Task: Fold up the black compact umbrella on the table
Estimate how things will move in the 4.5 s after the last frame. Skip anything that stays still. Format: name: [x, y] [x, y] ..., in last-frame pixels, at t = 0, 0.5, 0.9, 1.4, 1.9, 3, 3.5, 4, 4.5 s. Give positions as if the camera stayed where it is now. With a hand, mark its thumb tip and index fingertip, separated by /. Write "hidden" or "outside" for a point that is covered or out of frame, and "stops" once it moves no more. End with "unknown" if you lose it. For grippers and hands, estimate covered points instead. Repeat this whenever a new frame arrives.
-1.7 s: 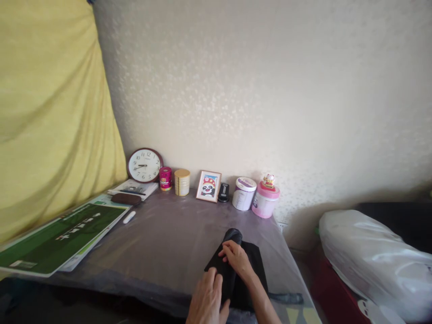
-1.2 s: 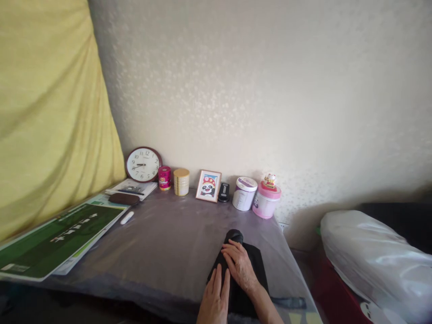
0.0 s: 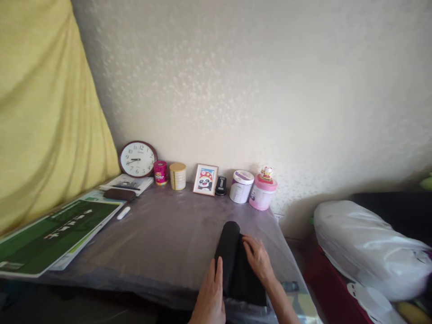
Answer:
left hand: [214, 303]/[219, 260] [214, 299]/[217, 258] [214, 298]/[218, 258] [213, 300]/[219, 259] [213, 304]/[219, 260] [215, 292]/[218, 271] [217, 304]/[223, 260] [211, 303]/[218, 257] [210, 298]/[216, 256]
right hand: [247, 244]/[242, 240] [247, 256]/[243, 249] [259, 250]/[257, 251] [255, 244]/[251, 250] [239, 229]/[236, 233] [223, 233]/[219, 235] [219, 247]/[213, 248] [233, 227]/[229, 223] [246, 254]/[241, 243]

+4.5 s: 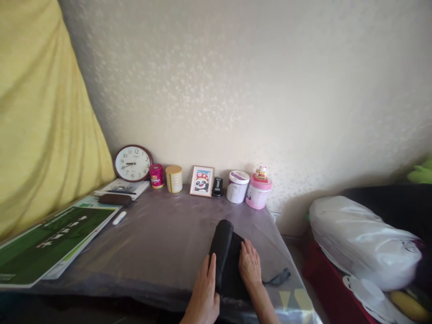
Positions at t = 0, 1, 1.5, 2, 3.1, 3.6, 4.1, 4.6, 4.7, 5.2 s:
left hand: [208, 298]/[213, 256] [206, 307]/[216, 257] [210, 293]/[212, 251] [207, 297]/[213, 254] [206, 299]/[208, 257] [204, 303]/[213, 257] [208, 288]/[207, 265] [206, 290]/[212, 258] [204, 291]/[212, 257] [203, 309]/[212, 258]
right hand: [243, 252]/[238, 242] [224, 227]/[220, 224] [252, 244]/[250, 242] [246, 252]/[247, 248] [219, 236]/[220, 231] [213, 234]/[209, 243] [212, 238]/[208, 245] [210, 248]/[206, 254] [213, 241]/[209, 247] [228, 222]/[225, 220]

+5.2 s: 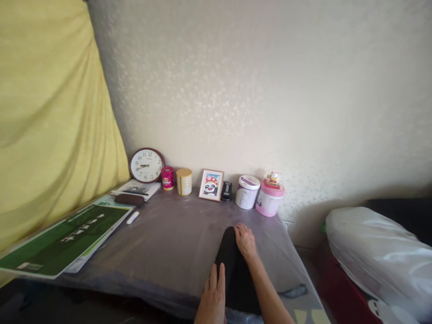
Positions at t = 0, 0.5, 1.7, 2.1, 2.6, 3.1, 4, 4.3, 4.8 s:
left hand: [212, 320]/[221, 266] [213, 315]/[221, 266] [212, 319]/[220, 270] [211, 314]/[215, 269] stops
right hand: [237, 229]/[234, 226] [258, 254]/[255, 255] [227, 242]/[227, 237] [222, 242]/[220, 242] [218, 251]/[213, 254] [222, 238]/[217, 239] [256, 248]/[254, 246] [248, 252]/[248, 250] [234, 245]/[234, 240]

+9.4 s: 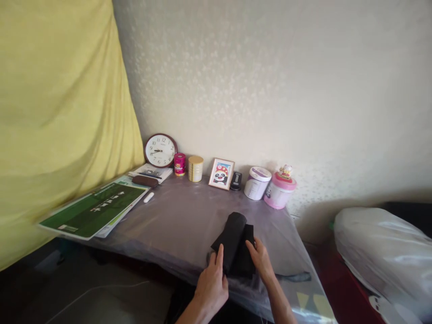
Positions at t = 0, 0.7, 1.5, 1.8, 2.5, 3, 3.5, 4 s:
left hand: [220, 277]/[221, 245] [218, 274]/[217, 244] [218, 272]/[214, 249] [215, 273]/[212, 244] [211, 275]/[218, 244] [213, 274]/[218, 243] stops
right hand: [247, 239]/[246, 238] [231, 227]/[232, 222] [221, 228]/[219, 232] [220, 230]/[218, 236] [223, 234]/[218, 232] [241, 214]/[237, 212] [251, 232]/[246, 234] [252, 243]/[249, 240]

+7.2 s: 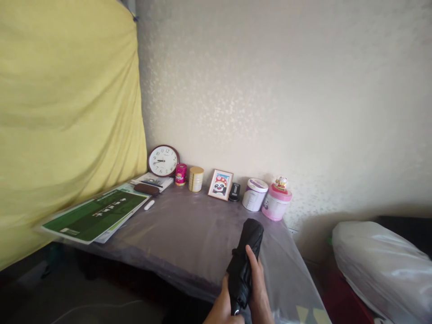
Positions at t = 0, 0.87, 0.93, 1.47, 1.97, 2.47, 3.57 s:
black compact umbrella: [244, 265] [244, 269] [244, 269] [243, 266] [241, 262] [233, 255] [230, 258]
left hand: [239, 320]/[234, 268] [242, 321]/[236, 272] [240, 321]/[234, 270] [230, 321]/[231, 265] [236, 296]/[223, 254] [220, 288]/[227, 252] [218, 292]/[222, 257]

